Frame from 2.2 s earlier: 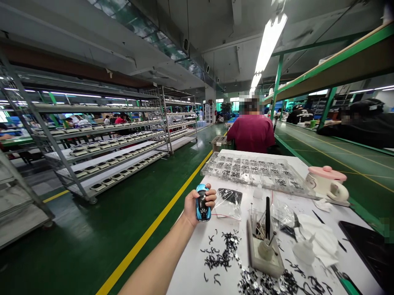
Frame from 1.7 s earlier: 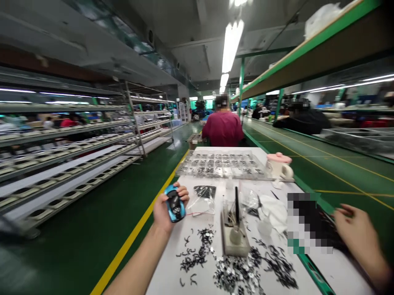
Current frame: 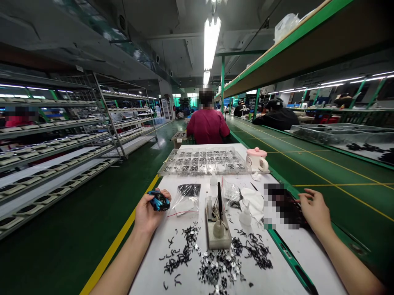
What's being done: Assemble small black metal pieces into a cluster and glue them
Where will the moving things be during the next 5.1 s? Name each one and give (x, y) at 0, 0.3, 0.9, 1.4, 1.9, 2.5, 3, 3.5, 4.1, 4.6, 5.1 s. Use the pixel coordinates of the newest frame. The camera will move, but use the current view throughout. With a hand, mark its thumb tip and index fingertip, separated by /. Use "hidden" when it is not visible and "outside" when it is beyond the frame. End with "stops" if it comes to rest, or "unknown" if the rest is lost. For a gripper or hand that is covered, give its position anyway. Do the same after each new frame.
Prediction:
left hand: (150, 188)/(157, 188) (152, 188)/(160, 187) (154, 188)/(162, 186) (154, 188)/(162, 186) (154, 188)/(163, 186) stops

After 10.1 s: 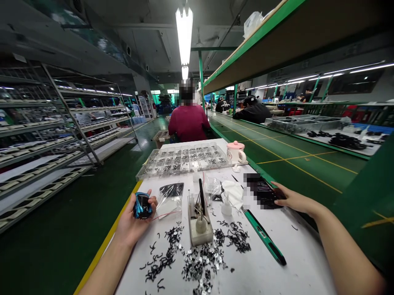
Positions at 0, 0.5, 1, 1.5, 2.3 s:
blue and black toy car: (142, 206) (142, 206) (138, 206) (135, 206) (132, 208)
left hand: (138, 195)/(149, 191) (137, 195)/(149, 191) (135, 196)/(151, 190) (131, 196)/(150, 189) (130, 199)/(146, 190)

